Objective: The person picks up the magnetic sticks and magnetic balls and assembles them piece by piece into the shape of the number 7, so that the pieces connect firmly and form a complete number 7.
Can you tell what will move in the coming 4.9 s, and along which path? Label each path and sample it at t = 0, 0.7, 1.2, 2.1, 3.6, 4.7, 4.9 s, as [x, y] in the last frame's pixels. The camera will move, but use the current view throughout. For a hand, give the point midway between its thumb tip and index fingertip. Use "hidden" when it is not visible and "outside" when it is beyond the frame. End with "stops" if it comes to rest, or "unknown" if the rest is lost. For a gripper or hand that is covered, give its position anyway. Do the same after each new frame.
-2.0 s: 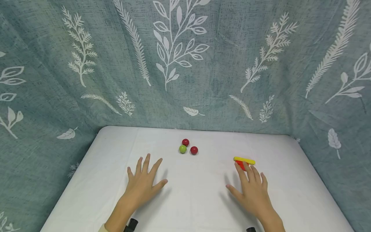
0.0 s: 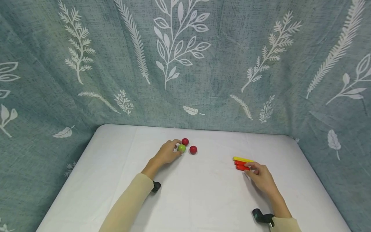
green magnetic ball: [182, 148] [182, 148] [181, 148] [164, 157] [155, 168] stops
short red magnetic stick: [242, 168] [243, 169] [244, 169] [221, 164] [185, 165] [168, 169] [167, 169]
left hand: [187, 146] [187, 147] [186, 147] [170, 156] [161, 166] stops
right hand: [247, 166] [247, 168] [247, 168] [226, 163] [191, 164] [175, 167] [173, 167]

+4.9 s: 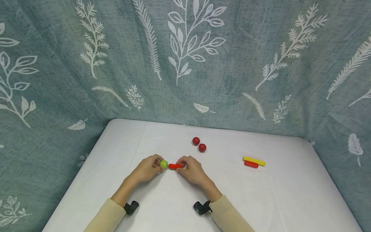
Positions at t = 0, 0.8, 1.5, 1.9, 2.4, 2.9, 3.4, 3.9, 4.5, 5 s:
red magnetic ball: [202, 148] [202, 148] [202, 148] [202, 148] [202, 148] [202, 148] [202, 148] [202, 148] [199, 154] [192, 161]
right hand: [181, 165] [181, 164] [184, 164] [196, 161] [206, 156] [209, 145] [207, 146] [206, 146] [203, 153] [197, 160]

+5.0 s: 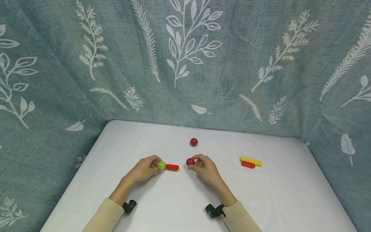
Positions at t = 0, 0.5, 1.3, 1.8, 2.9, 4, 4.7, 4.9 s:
red magnetic ball: [190, 162] [186, 168] [183, 168] stops
right hand: [195, 161] [191, 166] [187, 166] [190, 166] [234, 163] [260, 161] [255, 163] [255, 164]

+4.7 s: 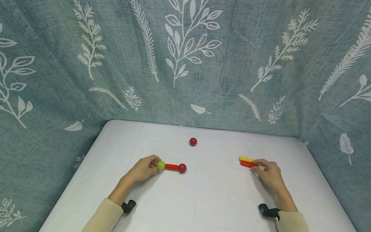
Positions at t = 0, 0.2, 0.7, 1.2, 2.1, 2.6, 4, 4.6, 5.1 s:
short red magnetic stick: [248, 164] [247, 164] [249, 165] [228, 166] [178, 181] [162, 188] stops
right hand: [254, 163] [254, 164] [255, 164] [236, 166] [187, 179] [172, 185] [175, 183] [208, 171] [228, 166]

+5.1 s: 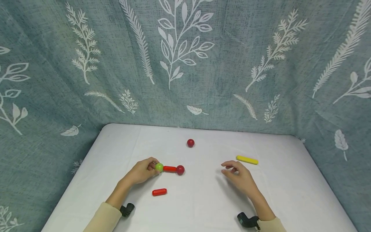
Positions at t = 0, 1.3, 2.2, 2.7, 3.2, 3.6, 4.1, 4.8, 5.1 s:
long yellow magnetic stick: [248, 160] [247, 160] [247, 159] [238, 157] [228, 160] [218, 164] [207, 168] [186, 179] [182, 183]
right hand: [225, 166] [249, 156] [248, 157] [241, 156] [231, 158] [221, 162] [210, 167] [191, 177] [187, 181]

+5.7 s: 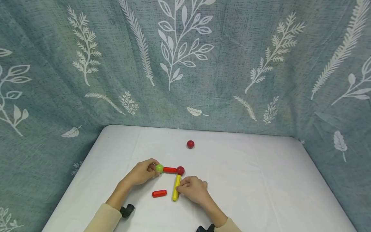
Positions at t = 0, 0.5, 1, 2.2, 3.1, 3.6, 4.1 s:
short red magnetic stick: [159, 193] [159, 193] [159, 193] [160, 193] [158, 200] [165, 206] [167, 205]
left hand: [165, 168] [165, 168] [165, 168] [166, 192] [165, 200] [170, 204] [173, 203]

